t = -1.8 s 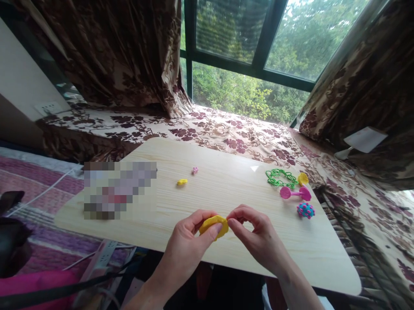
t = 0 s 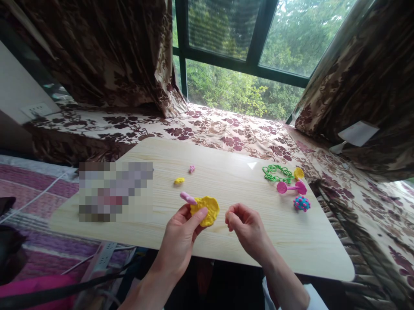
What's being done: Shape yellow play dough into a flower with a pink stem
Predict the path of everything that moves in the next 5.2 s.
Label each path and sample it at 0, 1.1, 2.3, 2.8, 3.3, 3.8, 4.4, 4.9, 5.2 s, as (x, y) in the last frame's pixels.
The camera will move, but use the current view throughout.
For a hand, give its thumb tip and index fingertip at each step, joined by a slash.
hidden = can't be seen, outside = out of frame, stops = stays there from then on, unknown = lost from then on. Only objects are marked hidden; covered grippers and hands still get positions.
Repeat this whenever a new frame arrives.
yellow dough flower with pink stem: (205, 211) (154, 205) (162, 195) (239, 179) (237, 187) (236, 187) (238, 181) (235, 183) (235, 185)
left hand: (206, 209)/(204, 202) (156, 204)/(153, 197) (165, 196)/(160, 191) (241, 169)/(241, 171) (239, 179)/(244, 179) (236, 177)/(241, 180) (235, 175)/(237, 173) (237, 175)/(241, 175) (236, 175)/(241, 176)
right hand: (230, 215)/(229, 221) (189, 182)/(188, 186) (188, 179)/(187, 180) (245, 175)/(241, 173) (242, 180)/(238, 178) (240, 178)/(235, 177) (242, 177)/(239, 177) (241, 179)/(238, 175) (240, 180)/(235, 178)

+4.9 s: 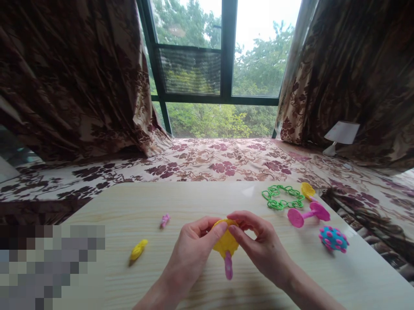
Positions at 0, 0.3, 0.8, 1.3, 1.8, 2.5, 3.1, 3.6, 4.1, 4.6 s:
yellow dough flower with pink stem: (226, 239) (225, 244) (227, 241) (226, 245) (226, 246) (228, 238) (232, 246) (232, 246) (228, 241) (227, 240)
left hand: (226, 224)/(233, 218) (224, 224)/(233, 222) (225, 225)/(230, 221) (225, 227)/(232, 225) (226, 227)/(233, 222) (223, 224)/(229, 216) (232, 231)/(241, 225) (229, 233)/(239, 227) (224, 230)/(234, 225) (229, 226)/(237, 225)
right hand: (233, 228)/(228, 222) (232, 231)/(224, 230) (235, 228)/(230, 228) (233, 230)/(227, 232) (235, 230)/(231, 232) (238, 228)/(233, 222) (238, 229)/(232, 233) (238, 229)/(232, 229) (241, 222)/(234, 221) (237, 225)/(234, 233)

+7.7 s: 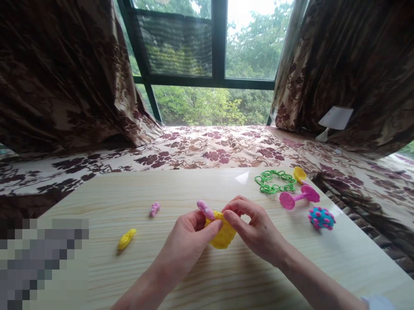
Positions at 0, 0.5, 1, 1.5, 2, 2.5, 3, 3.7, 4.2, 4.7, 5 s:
yellow dough flower with pink stem: (221, 231) (219, 222) (223, 233) (225, 240) (225, 239) (230, 227) (226, 235) (227, 240) (228, 226) (226, 232) (227, 235)
left hand: (222, 222)/(225, 218) (220, 213)/(217, 216) (217, 217)/(221, 209) (223, 225)/(232, 223) (221, 229)/(227, 225) (223, 223)/(229, 214) (223, 222)/(232, 216) (223, 224)/(233, 220) (222, 222)/(229, 213) (223, 226)/(234, 217) (225, 226)/(237, 227)
right hand: (230, 213)/(225, 219) (234, 207)/(227, 203) (231, 221)/(223, 217) (228, 223)/(225, 228) (227, 226)/(221, 228) (236, 210)/(230, 208) (231, 220)/(226, 220) (231, 222)/(227, 226) (233, 215)/(227, 206) (231, 219)/(223, 217) (230, 220)/(228, 224)

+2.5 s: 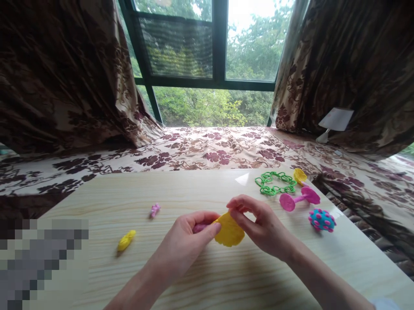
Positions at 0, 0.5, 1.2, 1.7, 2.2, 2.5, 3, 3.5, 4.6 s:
yellow dough flower with pink stem: (229, 229) (225, 236) (226, 241) (228, 227) (225, 234) (226, 237) (228, 241) (225, 224) (221, 226)
left hand: (222, 224)/(228, 215) (222, 224)/(232, 218) (222, 226)/(233, 221) (221, 224)/(228, 214) (222, 227)/(233, 218) (224, 228)/(236, 228) (223, 228)/(236, 231) (222, 219)/(231, 213) (222, 217)/(227, 211)
right hand: (236, 212)/(229, 209) (231, 221)/(226, 222) (230, 223)/(227, 227) (232, 217)/(227, 208) (230, 221)/(222, 219) (229, 221)/(227, 226) (227, 225)/(225, 228) (232, 215)/(227, 210) (231, 217)/(225, 211)

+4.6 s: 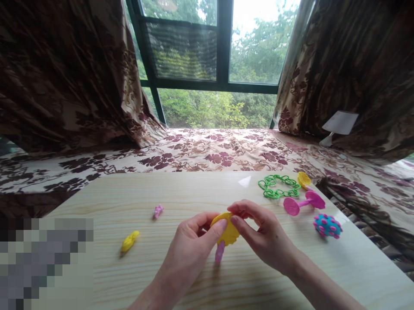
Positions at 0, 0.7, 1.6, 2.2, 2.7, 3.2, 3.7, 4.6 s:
yellow dough flower with pink stem: (226, 229) (228, 237) (227, 230) (225, 237) (225, 235) (225, 239) (227, 230) (227, 229)
left hand: (227, 220)/(232, 214) (228, 223)/(238, 221) (225, 221)/(234, 215) (226, 223)/(236, 217) (227, 222)/(235, 214) (225, 222)/(229, 214) (221, 219)/(224, 209) (222, 223)/(227, 214)
right hand: (236, 220)/(230, 214) (235, 222)/(229, 224) (237, 218)/(232, 207) (233, 223)/(226, 220) (235, 222)/(229, 219) (233, 225)/(229, 226) (235, 222)/(232, 217) (235, 219)/(231, 219)

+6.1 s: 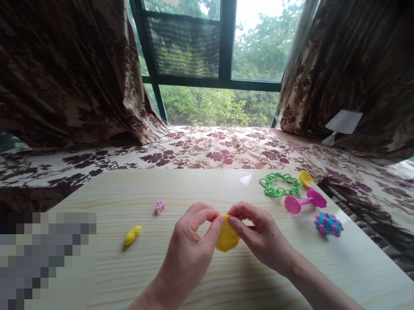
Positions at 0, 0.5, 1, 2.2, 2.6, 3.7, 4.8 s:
yellow dough flower with pink stem: (227, 234) (228, 230) (227, 230) (222, 230) (220, 232) (225, 224) (227, 228)
left hand: (223, 219)/(224, 224) (221, 218)/(225, 222) (225, 217)/(234, 213) (221, 217)/(231, 212) (222, 218)/(231, 212) (222, 217)/(233, 208) (229, 219)/(235, 210)
right hand: (233, 220)/(230, 222) (235, 215)/(231, 216) (235, 218)/(230, 214) (237, 221)/(230, 213) (233, 223)/(226, 222) (242, 209)/(236, 215) (238, 218)/(231, 216)

